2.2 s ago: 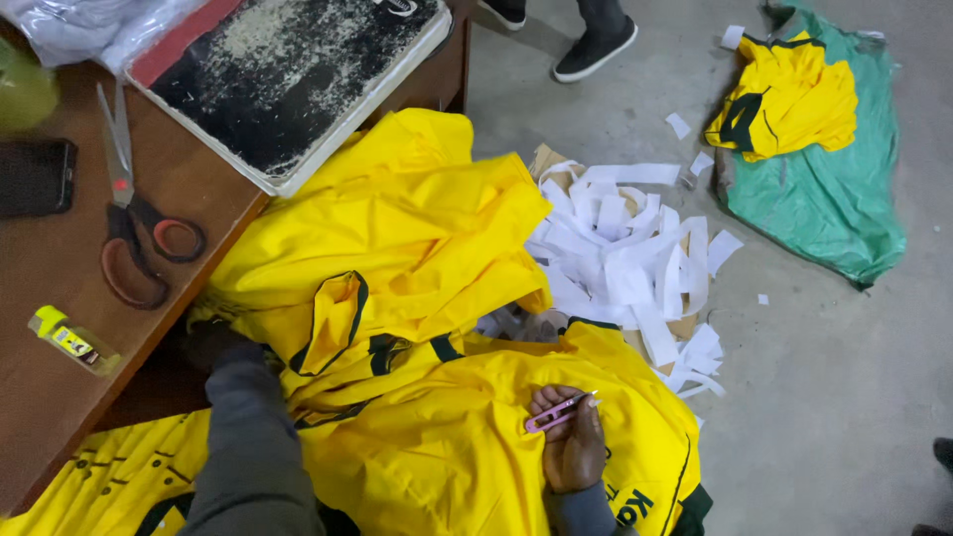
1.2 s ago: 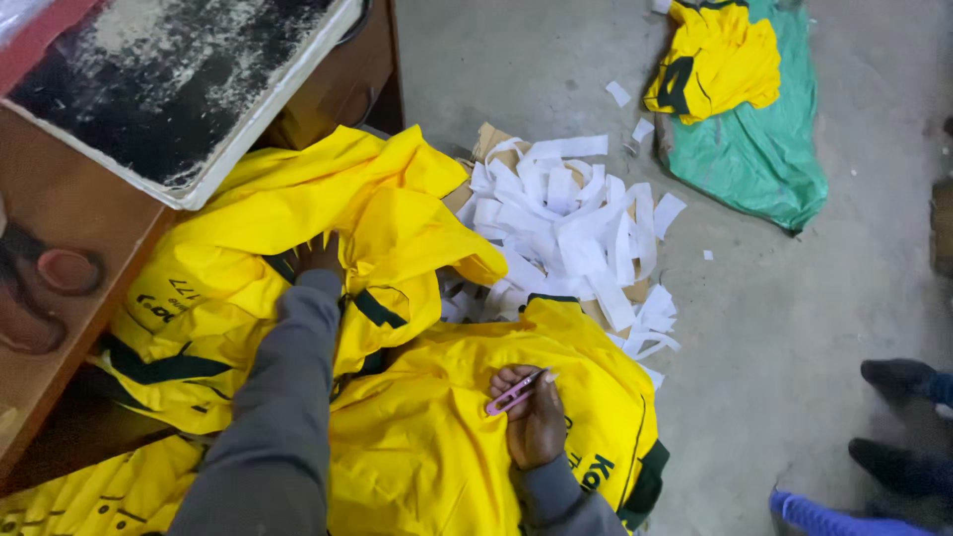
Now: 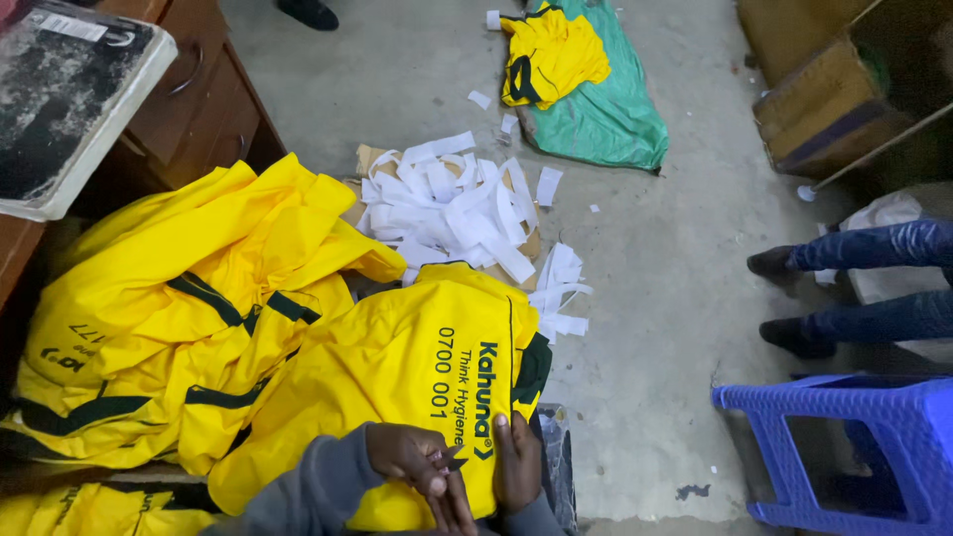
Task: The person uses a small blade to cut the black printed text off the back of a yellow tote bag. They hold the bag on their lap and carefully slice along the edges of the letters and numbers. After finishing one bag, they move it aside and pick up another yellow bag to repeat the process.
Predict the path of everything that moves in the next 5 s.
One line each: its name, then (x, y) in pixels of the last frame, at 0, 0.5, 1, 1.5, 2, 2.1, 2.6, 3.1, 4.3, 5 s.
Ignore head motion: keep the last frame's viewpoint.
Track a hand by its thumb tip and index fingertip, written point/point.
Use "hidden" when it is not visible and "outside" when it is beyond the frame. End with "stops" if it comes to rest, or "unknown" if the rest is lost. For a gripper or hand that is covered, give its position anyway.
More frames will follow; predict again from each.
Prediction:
pink thread snips: (448, 465) (440, 322) (451, 347) (463, 373) (476, 402) (481, 401) (475, 406) (478, 403) (469, 395) (469, 392)
yellow printed polo shirt: (402, 395) (421, 407) (413, 397) (400, 396) (401, 392) (403, 395) (409, 389) stops
left hand: (451, 480)/(464, 505) (438, 337)/(434, 325) (464, 399)/(472, 375) outside (489, 412)/(489, 380) (490, 419)/(496, 390) (488, 416)/(491, 400) (489, 411)/(495, 402) (487, 402)/(490, 388) (488, 397)/(492, 391)
right hand: (502, 424)/(488, 420) (507, 432)/(493, 423) (512, 423)/(495, 421) (490, 381)/(476, 374) (510, 368)/(490, 380) (508, 371)/(491, 384) (513, 376)/(502, 378) (507, 378)/(499, 381) (518, 383)/(508, 379) (517, 383)/(506, 380)

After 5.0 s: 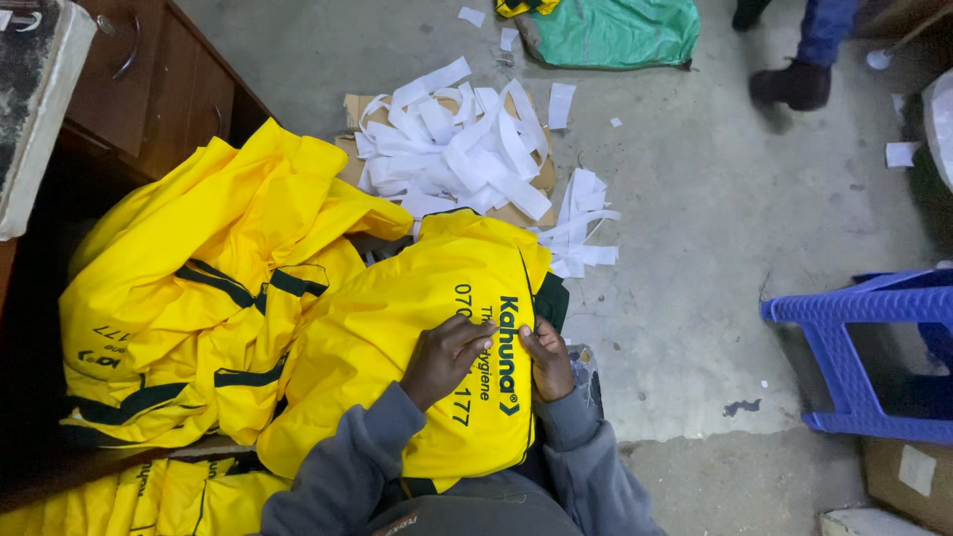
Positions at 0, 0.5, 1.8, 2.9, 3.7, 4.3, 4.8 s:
pink thread snips: (475, 342) (476, 342) (485, 370) hidden hidden hidden hidden
yellow printed polo shirt: (417, 342) (418, 345) (422, 352) (436, 366) (444, 360) (412, 367) (399, 376)
yellow printed polo shirt: (213, 286) (213, 286) (213, 286) (213, 286) (213, 286) (189, 304) (127, 301)
left hand: (495, 347)/(499, 339) (494, 347)/(497, 332) (499, 376)/(506, 369) (434, 301)/(431, 299) (359, 355)/(361, 324) (160, 400)/(114, 422) (197, 375)/(207, 379)
right hand: (524, 329)/(513, 326) (525, 332)/(514, 328) (517, 364)/(518, 354) (535, 367)/(528, 374) (584, 348)/(605, 313) (476, 343)/(467, 322) (434, 378)/(430, 360)

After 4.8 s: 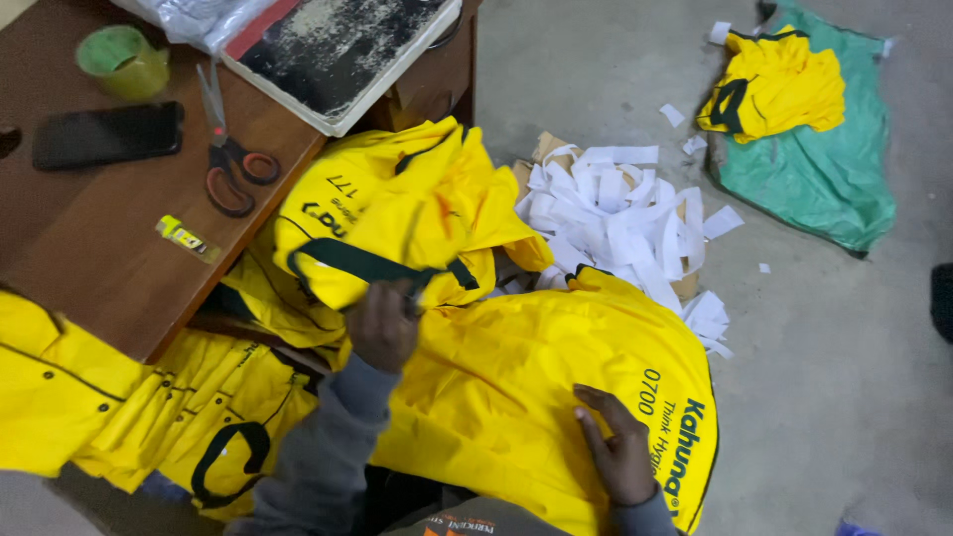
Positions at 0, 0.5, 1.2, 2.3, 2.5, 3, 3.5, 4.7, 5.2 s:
yellow printed polo shirt: (543, 402) (674, 446) (674, 446) hidden hidden hidden hidden hidden hidden
yellow printed polo shirt: (410, 231) (537, 359) (576, 378) (594, 397) (604, 398) (616, 390) (591, 401) (586, 394) (585, 394)
left hand: (418, 313)/(411, 318) (480, 341)/(494, 318) (515, 403)/(542, 388) (545, 419)/(561, 392) (537, 397)/(538, 350) (487, 395)/(487, 395) (491, 451)/(509, 428) (582, 484)/(590, 471) (572, 466)/(577, 450)
right hand: (578, 422)/(577, 404) (632, 447)/(622, 431) (701, 380)/(708, 367) (679, 456)/(689, 421) (730, 462)/(721, 443) (674, 476)/(673, 433) (634, 479)/(621, 441) (632, 480)/(624, 439) (627, 485)/(623, 443)

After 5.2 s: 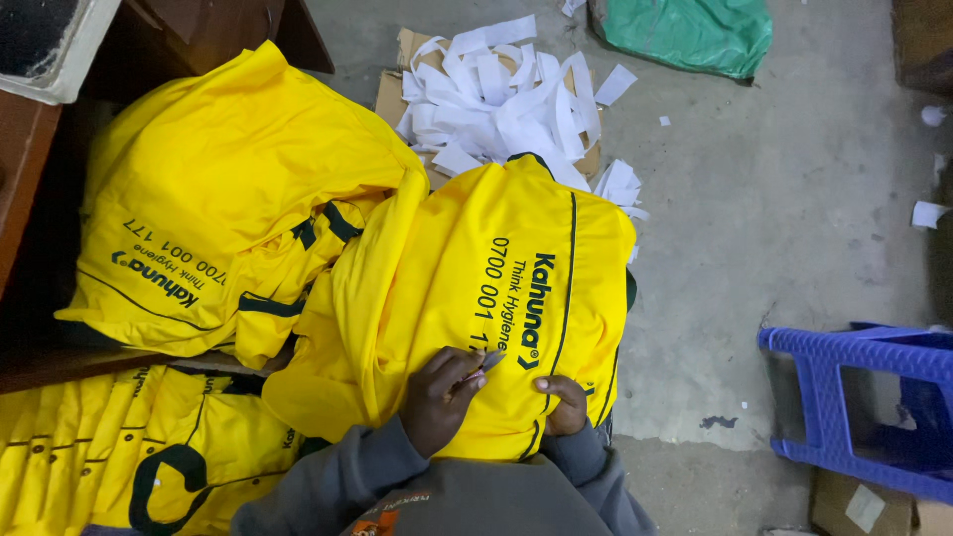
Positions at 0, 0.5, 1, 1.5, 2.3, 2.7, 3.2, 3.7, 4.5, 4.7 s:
pink thread snips: (479, 369) (479, 368) (473, 370) (479, 355) (480, 352) (485, 351) (511, 369) (517, 364) (515, 366) (523, 371)
left hand: (483, 382)/(484, 365) (484, 378)/(487, 364) (486, 382)/(489, 355) (487, 366)/(492, 346) (492, 362)/(493, 355) (496, 365)/(501, 349) (518, 385)/(517, 360) (521, 383)/(528, 359) (521, 382)/(523, 359) (527, 389)/(530, 366)

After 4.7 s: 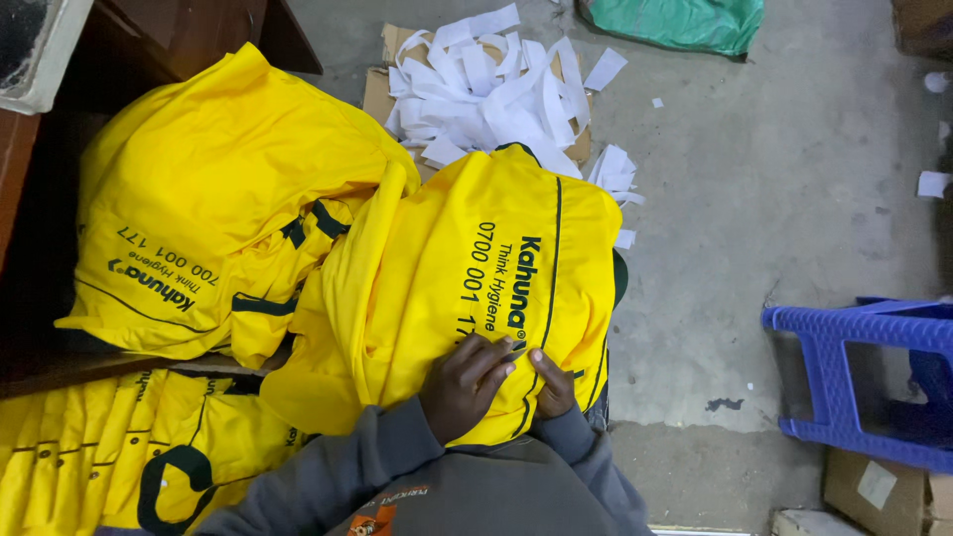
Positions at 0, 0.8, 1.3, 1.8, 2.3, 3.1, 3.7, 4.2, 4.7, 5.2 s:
pink thread snips: (506, 356) (503, 351) (474, 338) (451, 353) (456, 355) (442, 359) (449, 352) (444, 346) (454, 339) (450, 334)
left hand: (511, 374)/(514, 350) (509, 365)/(514, 354) (494, 349)/(493, 326) (461, 370)/(461, 354) (466, 367)/(467, 351) (457, 364)/(458, 350) (458, 360)/(460, 356) (459, 352)/(459, 339) (462, 347)/(465, 345) (461, 338)/(465, 335)
right hand: (543, 357)/(529, 321) (538, 357)/(536, 322) (504, 388)/(503, 333) (548, 349)/(515, 343) (541, 347)/(506, 337) (542, 356)/(515, 331) (538, 361)/(514, 330) (535, 372)/(513, 329) (533, 373)/(512, 328) (535, 375)/(520, 334)

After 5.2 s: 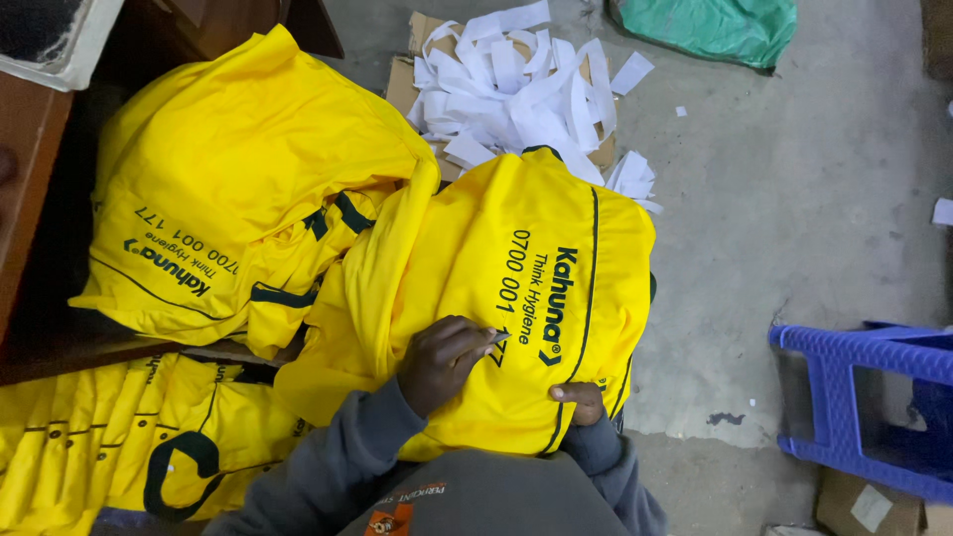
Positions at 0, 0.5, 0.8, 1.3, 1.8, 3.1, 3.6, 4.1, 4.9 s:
pink thread snips: (485, 345) (509, 395) (514, 393) (515, 396) (515, 410) (498, 346) (497, 354) (498, 341) (502, 342)
yellow printed polo shirt: (493, 299) (492, 302) (482, 303) (473, 301) (480, 303) stops
left hand: (496, 350)/(500, 348) (513, 415)/(523, 394) (516, 410)/(520, 390) (526, 434)/(545, 387) (521, 427)/(548, 393) (507, 365)/(506, 356) (507, 367)/(507, 360) (506, 351)/(507, 344) (510, 353)/(511, 346)
right hand: (560, 388)/(547, 346) (634, 361)/(662, 343) (534, 307)/(559, 309) (599, 303)/(553, 313) (573, 315)/(541, 295) (555, 319)/(534, 298) (556, 318)/(535, 298) (555, 323)/(537, 302) (557, 330)/(542, 299)

